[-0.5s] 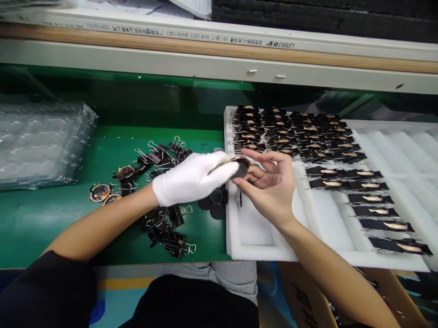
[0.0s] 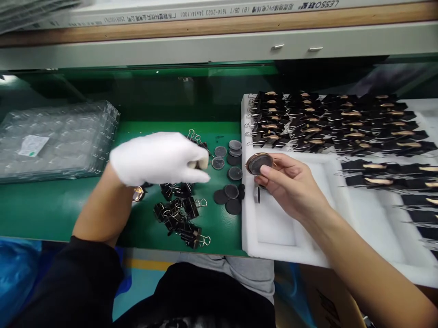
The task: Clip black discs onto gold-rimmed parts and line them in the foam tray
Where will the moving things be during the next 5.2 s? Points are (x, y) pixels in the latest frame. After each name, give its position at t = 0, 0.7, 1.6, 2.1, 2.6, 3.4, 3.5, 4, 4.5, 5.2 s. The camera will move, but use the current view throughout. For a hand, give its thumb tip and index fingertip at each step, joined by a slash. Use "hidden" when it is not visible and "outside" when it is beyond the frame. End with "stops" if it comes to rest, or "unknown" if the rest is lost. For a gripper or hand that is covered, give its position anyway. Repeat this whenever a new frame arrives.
gold-rimmed watch case: (259, 163) (261, 163) (255, 175) (260, 169) (272, 160) (312, 149) (298, 154) (258, 183) (262, 189) (247, 166)
black disc: (260, 164) (263, 164) (256, 178) (261, 173) (274, 161) (317, 149) (303, 155) (259, 187) (263, 193) hidden
black binder clip: hidden (192, 172) (223, 166) (248, 161) (252, 160) (315, 161) (301, 167) (253, 196) (255, 200) hidden
black binder clip: hidden hidden hidden hidden hidden (197, 205) (201, 207) (252, 167) (255, 172) (250, 151)
left hand: (211, 179)/(200, 177) (184, 173)/(194, 174) (243, 168)/(238, 171) (251, 173)/(220, 175) (242, 162)/(220, 170) (193, 206)/(195, 203) (204, 199)/(191, 203) (247, 166)/(222, 170) (249, 171)/(219, 176) (242, 114)/(241, 139)
right hand: (259, 168)/(261, 160) (260, 166)/(262, 158) (257, 180)/(250, 174) (259, 176)/(255, 166) (274, 164)/(273, 154) (319, 134)/(306, 152) (301, 142)/(290, 155) (250, 188)/(247, 184) (253, 196)/(250, 195) (240, 169)/(234, 170)

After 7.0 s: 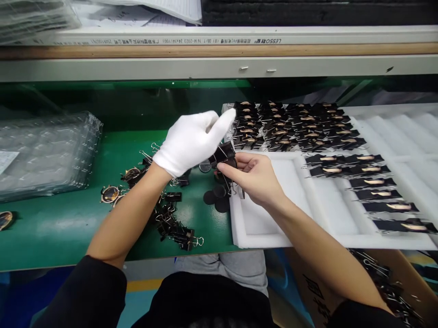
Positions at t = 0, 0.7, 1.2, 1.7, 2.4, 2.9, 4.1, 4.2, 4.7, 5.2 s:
gold-rimmed watch case: (228, 165) (232, 156) (268, 178) (309, 180) (348, 181) (348, 181) hidden hidden hidden hidden
black binder clip: (229, 183) (247, 157) (284, 181) (326, 183) (367, 185) (368, 183) hidden hidden hidden hidden
black binder clip: (224, 152) (217, 154) (251, 180) (290, 181) (326, 182) (327, 181) hidden hidden hidden hidden
left hand: (233, 114)/(217, 142) (214, 133)/(213, 148) (196, 173)/(202, 159) (180, 173)/(185, 163) (181, 177)/(185, 167) (182, 178)/(186, 169) unknown
right hand: (214, 168)/(222, 170) (232, 165)/(236, 147) (271, 184)/(265, 174) unknown

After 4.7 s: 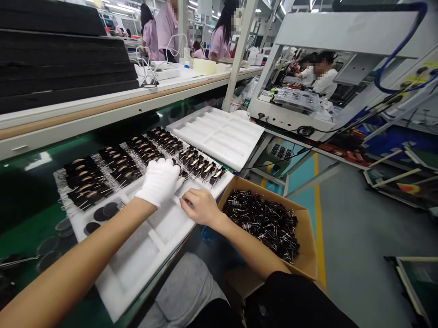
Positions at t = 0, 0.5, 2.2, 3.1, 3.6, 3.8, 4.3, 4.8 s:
left hand: (182, 176)/(173, 174) (181, 176)/(173, 179) (170, 192)/(159, 189) unknown
right hand: (181, 200)/(185, 205) (181, 199)/(185, 205) (183, 201)/(184, 206) (163, 198)/(155, 193) unknown

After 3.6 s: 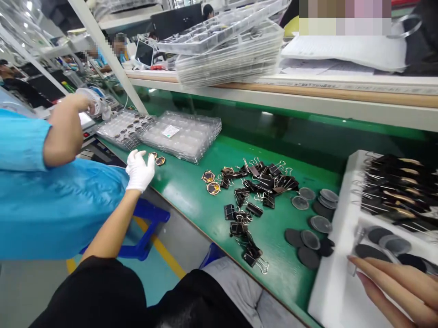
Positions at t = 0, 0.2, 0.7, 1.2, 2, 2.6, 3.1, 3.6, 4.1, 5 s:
gold-rimmed watch case: (160, 161) (160, 162) (201, 181) (214, 174) stops
gold-rimmed watch case: (208, 177) (208, 177) (208, 177) (210, 172) (303, 199) (408, 217) (377, 217) (388, 219) (368, 223) (363, 232)
black disc: hidden hidden hidden hidden hidden (315, 227) (385, 219) (395, 221) (377, 225) (373, 236)
black binder clip: hidden hidden hidden hidden hidden hidden hidden hidden (283, 187) (343, 212)
left hand: (152, 157)/(146, 152) (157, 157)/(156, 154) (204, 184)/(207, 168) (212, 170)/(213, 168) (305, 185)/(293, 182) (313, 234)/(310, 222) (373, 220)/(379, 217) (345, 185)/(310, 182) (279, 189)/(268, 193) (343, 218)/(297, 207)

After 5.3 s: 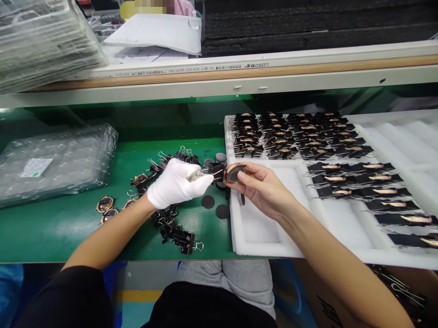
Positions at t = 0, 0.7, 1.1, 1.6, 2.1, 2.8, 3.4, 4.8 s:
gold-rimmed watch case: (235, 173) (234, 173) (236, 171) (237, 171) (239, 169) (229, 183) (242, 176) (354, 210)
black disc: (236, 174) (235, 174) (237, 172) (237, 172) (240, 170) (230, 185) (242, 177) hidden
black binder clip: (217, 172) (225, 176) (226, 174) (226, 174) (228, 171) (225, 198) (250, 185) hidden
black binder clip: hidden hidden hidden hidden hidden hidden (213, 174) (340, 209)
left hand: (211, 177)/(188, 186) (216, 179)/(199, 192) (221, 174)/(206, 187) (220, 175)/(203, 190) (216, 176)/(208, 182) (214, 164)/(206, 185) (209, 166)/(189, 181) (219, 176)/(225, 198)
right hand: (236, 173)/(232, 169) (233, 171)/(228, 167) (235, 168)/(231, 164) (235, 170)/(232, 165) (241, 165)/(237, 159) (224, 187)/(220, 182) (227, 182)/(232, 182) (344, 214)/(327, 207)

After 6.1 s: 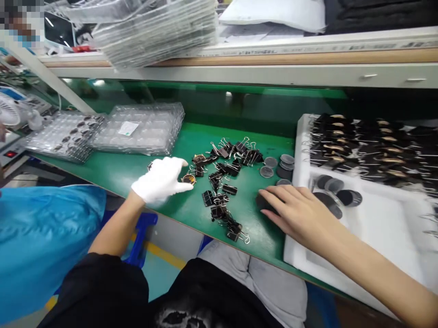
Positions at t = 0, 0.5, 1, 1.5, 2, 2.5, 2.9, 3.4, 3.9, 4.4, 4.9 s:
gold-rimmed watch case: (188, 180) (193, 167) (232, 196) (259, 197) (293, 198) (308, 179) (319, 178) (311, 181) (325, 161) (320, 165) (347, 159)
black disc: (262, 200) (275, 184) (300, 175) (296, 178) (287, 185) (301, 178) (310, 176) (305, 182) (322, 162) (316, 167) (348, 161)
black binder clip: hidden hidden hidden hidden hidden hidden hidden (301, 166) (296, 154) (305, 165) (344, 172)
left hand: (191, 181)/(186, 165) (201, 175)/(195, 151) (265, 152)/(254, 157) (237, 194)/(221, 193) (283, 194)/(267, 194) (308, 173)/(280, 178) (243, 183)/(224, 180) (300, 158)/(270, 175) (286, 157)/(257, 166) (290, 163)/(263, 171) (242, 170)/(229, 163)
right hand: (268, 206)/(261, 196) (280, 177)/(270, 177) (301, 174)/(292, 168) (302, 179)/(292, 172) (290, 186)/(283, 169) (305, 190)/(306, 169) (323, 176)/(313, 172) (313, 182)/(306, 175) (325, 163)/(319, 160) (320, 166)/(314, 160) (351, 151)/(339, 158)

